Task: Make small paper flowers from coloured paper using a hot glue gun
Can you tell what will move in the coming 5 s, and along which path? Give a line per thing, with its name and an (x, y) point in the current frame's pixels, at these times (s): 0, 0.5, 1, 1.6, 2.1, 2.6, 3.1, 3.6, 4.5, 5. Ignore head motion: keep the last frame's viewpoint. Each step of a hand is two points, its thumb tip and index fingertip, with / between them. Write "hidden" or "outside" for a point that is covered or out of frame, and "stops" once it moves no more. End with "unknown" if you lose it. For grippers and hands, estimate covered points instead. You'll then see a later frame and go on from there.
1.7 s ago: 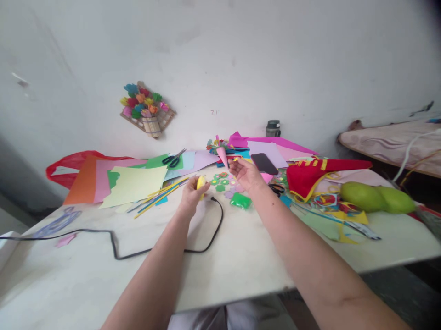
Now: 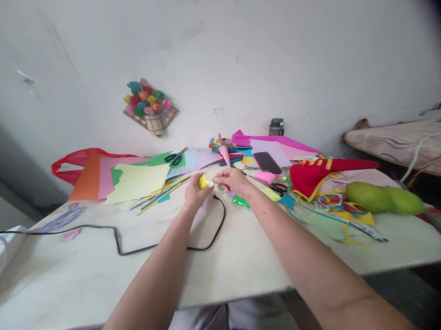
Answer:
yellow clay in a clear packet: (204, 182) (206, 183) (208, 184) (209, 185) (209, 185) (208, 185) (208, 185) (208, 185) (206, 181) (231, 170)
left hand: (211, 186)/(204, 174) (213, 187)/(206, 175) (216, 188)/(208, 176) (217, 190)/(212, 179) (216, 189)/(211, 179) (215, 189)/(210, 179) (215, 189)/(210, 179) (214, 189)/(210, 179) (210, 187)/(206, 173) (217, 187)/(211, 171)
right hand: (214, 179)/(215, 181) (213, 179)/(214, 181) (216, 181)/(212, 180) (216, 186)/(215, 186) (216, 187)/(215, 189) (217, 188)/(217, 193) (214, 188)/(216, 191) (216, 185)/(217, 187) (218, 175)/(217, 180) (239, 166)/(241, 171)

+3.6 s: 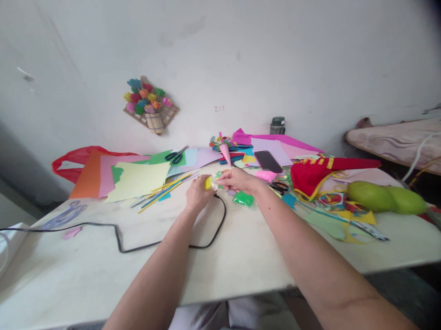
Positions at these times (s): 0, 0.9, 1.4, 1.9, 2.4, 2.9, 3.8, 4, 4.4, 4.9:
yellow clay in a clear packet: (209, 183) (207, 179) (231, 168) (255, 174) hidden hidden hidden hidden hidden hidden
left hand: (215, 187)/(210, 177) (210, 185)/(206, 172) (218, 186)/(211, 169) (219, 187)/(213, 171) (216, 184)/(210, 171) (203, 177)/(196, 170) stops
right hand: (217, 183)/(218, 186) (219, 174)/(218, 178) (239, 164)/(241, 170) (266, 170)/(270, 169) (235, 170)/(235, 173) (235, 168)/(231, 165) (229, 172)/(229, 175) (230, 172)/(226, 167) (228, 171)/(230, 175) (229, 168)/(234, 173)

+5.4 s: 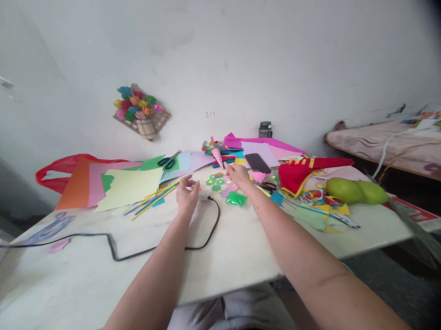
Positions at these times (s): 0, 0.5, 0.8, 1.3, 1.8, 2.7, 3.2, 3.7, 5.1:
right hand: (225, 165)/(226, 175) (232, 164)/(229, 167) (227, 169)/(229, 171) (223, 173)/(225, 174) (224, 173)/(223, 174) (226, 174)/(225, 174) (223, 174)/(227, 177) (225, 174)/(228, 179) (235, 184)/(235, 180)

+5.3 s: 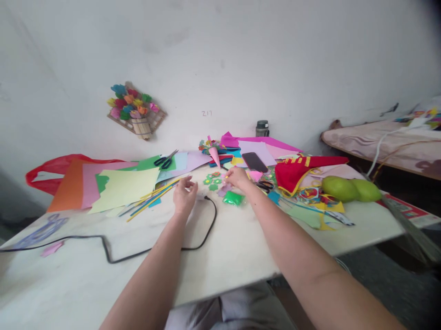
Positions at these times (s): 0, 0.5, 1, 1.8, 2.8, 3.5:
small pink paper flower: (221, 192) (221, 192) (221, 192) (221, 192) hidden (204, 183)
left hand: (196, 184)/(192, 178) (204, 186)/(202, 184) (204, 187)/(203, 185) (202, 187)/(202, 185) (202, 187)/(203, 186) (206, 183)/(205, 188)
right hand: (226, 182)/(225, 178) (224, 185)/(225, 183) (222, 190)/(223, 188) (221, 191)/(219, 190) (220, 190)/(218, 190) (209, 179)/(211, 177)

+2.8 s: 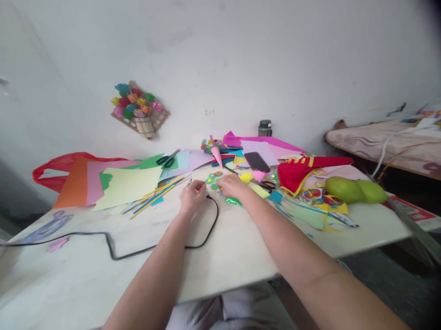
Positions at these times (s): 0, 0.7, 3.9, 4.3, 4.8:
small pink paper flower: hidden (206, 182) (194, 180) (193, 179) (186, 177)
left hand: (205, 186)/(205, 185) (209, 182)/(207, 187) (195, 178)/(194, 179) (195, 178)/(194, 178) (188, 176)/(187, 177)
right hand: (222, 190)/(220, 189) (211, 179)/(213, 176) (218, 184)/(219, 189) (220, 185)/(217, 187) (219, 175)/(216, 175)

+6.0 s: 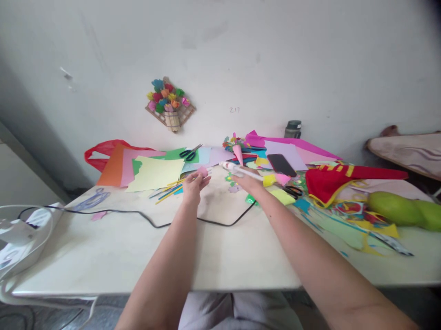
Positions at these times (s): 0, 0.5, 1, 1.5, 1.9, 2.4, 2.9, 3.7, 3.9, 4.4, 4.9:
small pink paper flower: (203, 171) (211, 176) (213, 176) stops
left hand: (204, 173)/(200, 174) (213, 178)/(210, 180) (215, 178)/(214, 180) stops

